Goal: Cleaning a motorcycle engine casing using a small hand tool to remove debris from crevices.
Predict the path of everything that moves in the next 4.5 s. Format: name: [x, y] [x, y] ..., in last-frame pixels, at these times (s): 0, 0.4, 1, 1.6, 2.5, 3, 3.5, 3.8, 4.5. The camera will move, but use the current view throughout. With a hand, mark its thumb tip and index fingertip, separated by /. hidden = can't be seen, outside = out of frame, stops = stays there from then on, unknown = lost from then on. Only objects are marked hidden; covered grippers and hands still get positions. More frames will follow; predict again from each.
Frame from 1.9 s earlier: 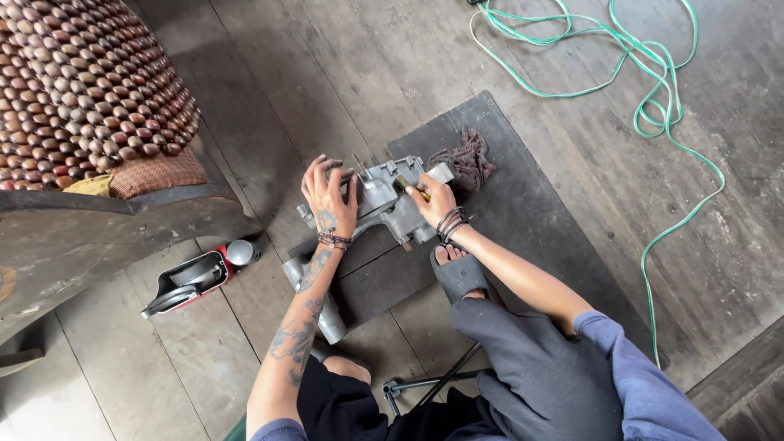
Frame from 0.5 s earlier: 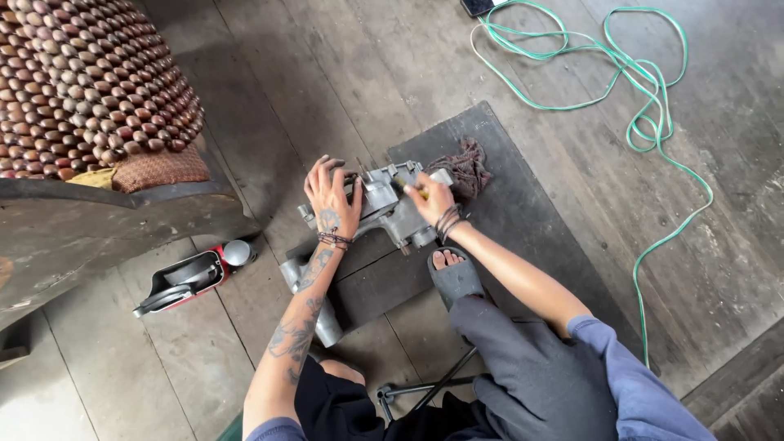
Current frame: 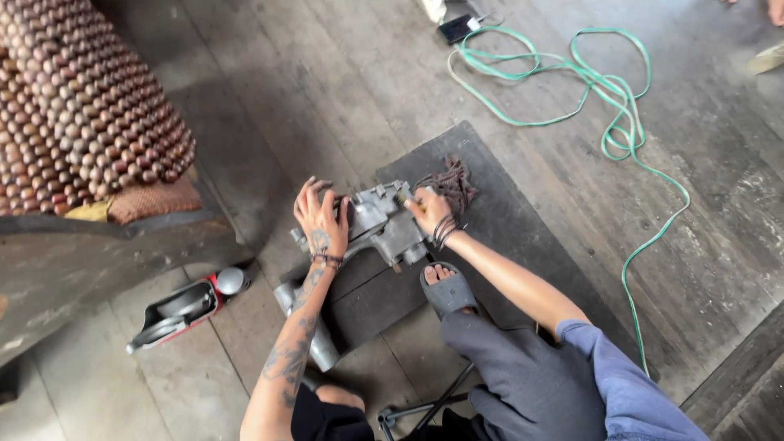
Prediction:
yellow-handled wire brush: [419, 205] [410, 208] [413, 200] [401, 213] [402, 197] [404, 193] [400, 183] [409, 198] [427, 210]
silver metal engine casing: [370, 230] [367, 224] [368, 221] [364, 232] [351, 240] [356, 242] stops
left hand: [349, 196]/[340, 201] [348, 192]/[338, 197] [344, 193]/[336, 196] [346, 202]/[334, 201] [318, 202]/[327, 203] [336, 205]/[331, 200] [324, 212]/[332, 200] [326, 214]/[333, 205] [330, 209]/[332, 209]
right hand: [406, 204]/[417, 205] [400, 203]/[409, 205] [399, 195]/[409, 198] [388, 211]/[398, 212] [374, 210]/[384, 205] [380, 194]/[392, 191] [375, 189]/[391, 187] [386, 196]/[400, 198] [404, 208]/[417, 209]

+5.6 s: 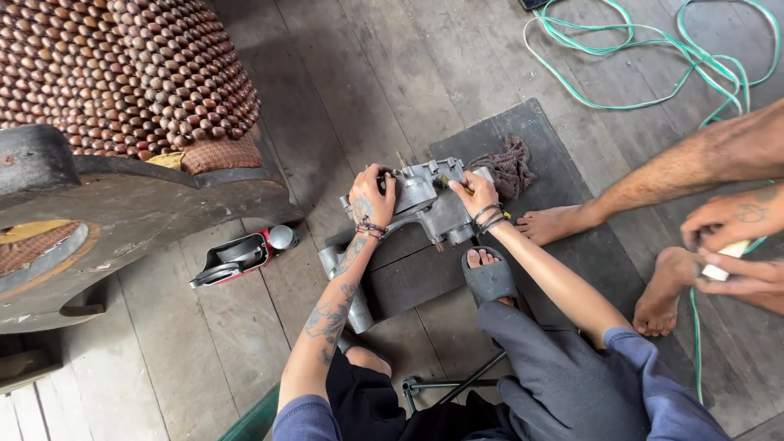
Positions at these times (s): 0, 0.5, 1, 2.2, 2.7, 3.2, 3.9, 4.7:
left hand: [387, 176]/[388, 176] [386, 176]/[386, 176] [385, 175]/[386, 176] [384, 179]/[384, 179] [384, 176]/[384, 177] [388, 175]/[387, 176] [394, 181]/[388, 179] [409, 186]/[387, 181]

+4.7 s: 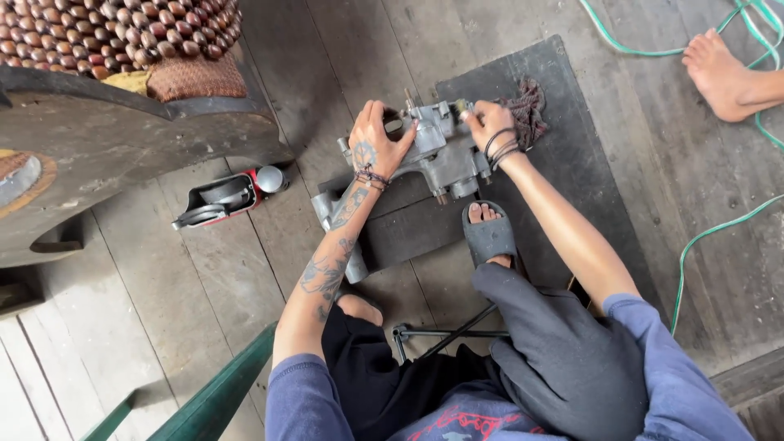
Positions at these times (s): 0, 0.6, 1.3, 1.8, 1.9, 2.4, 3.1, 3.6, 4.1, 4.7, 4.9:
yellow-handled wire brush: [481, 127] [481, 132] [489, 140] [486, 146] [489, 150] [520, 123] [524, 132] [524, 132] [519, 130] [514, 112] [519, 130]
left hand: [418, 125]/[393, 118] [417, 128]/[391, 121] [414, 128]/[390, 124] [405, 124]/[390, 123] stops
right hand: [469, 112]/[478, 123] [467, 120]/[478, 130] [476, 115]/[483, 131] [478, 128]/[485, 134] [482, 137]/[489, 139] [484, 134]/[497, 129] [488, 140]/[502, 135] [489, 143]/[504, 136] [483, 138]/[499, 134] [479, 123]/[493, 117] [484, 138]/[497, 132]

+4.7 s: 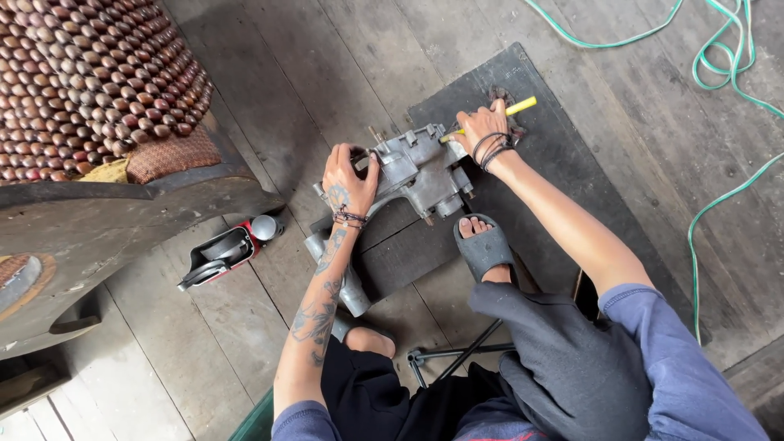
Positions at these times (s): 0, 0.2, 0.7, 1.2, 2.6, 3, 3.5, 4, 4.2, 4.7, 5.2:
yellow-handled wire brush: [488, 120] [495, 136] [497, 137] [496, 139] [490, 131] [492, 131] [491, 140] [491, 145] [486, 144] [477, 160] [444, 166]
right hand: [456, 135]/[468, 128] [463, 149]/[475, 141] [463, 150]/[476, 142] [462, 151]/[475, 144] [456, 137]/[470, 133] [457, 138]/[471, 133] [458, 146]/[471, 142] [457, 144]/[472, 142] [454, 140]/[467, 137] [448, 149]/[457, 149] [428, 158]/[436, 159]

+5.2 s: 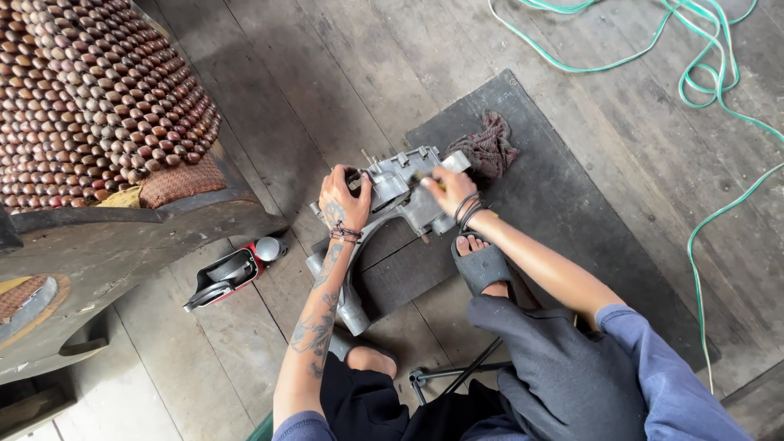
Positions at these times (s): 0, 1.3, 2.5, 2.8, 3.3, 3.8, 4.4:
yellow-handled wire brush: [441, 189] [440, 173] [457, 183] [442, 176] [449, 187] [462, 179] [481, 200]
left hand: [366, 177]/[356, 175] [362, 174]/[352, 173] [370, 178]/[358, 178] [374, 179]/[362, 175] [375, 176]/[363, 177] [382, 180]/[368, 181] [379, 182]/[367, 184]
right hand: [425, 181]/[432, 182] [423, 170]/[432, 171] [438, 181]/[447, 182] [441, 174]/[438, 164] [446, 187]/[440, 182] [452, 176]/[449, 173] [465, 207]/[459, 202]

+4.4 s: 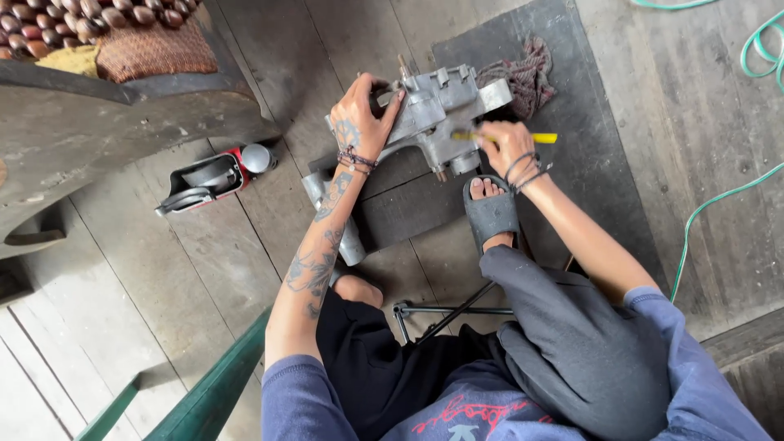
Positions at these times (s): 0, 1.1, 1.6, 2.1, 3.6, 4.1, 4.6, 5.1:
yellow-handled wire brush: [503, 136] [505, 131] [512, 132] [509, 154] [496, 170] [535, 144] [528, 138] [544, 115]
right hand: [483, 141]/[478, 134] [476, 136]/[478, 137] [490, 134]/[492, 132] [481, 163]/[482, 162] [488, 151]/[493, 153] [510, 151]/[510, 145] [501, 154]/[501, 152] [520, 105]/[525, 105]

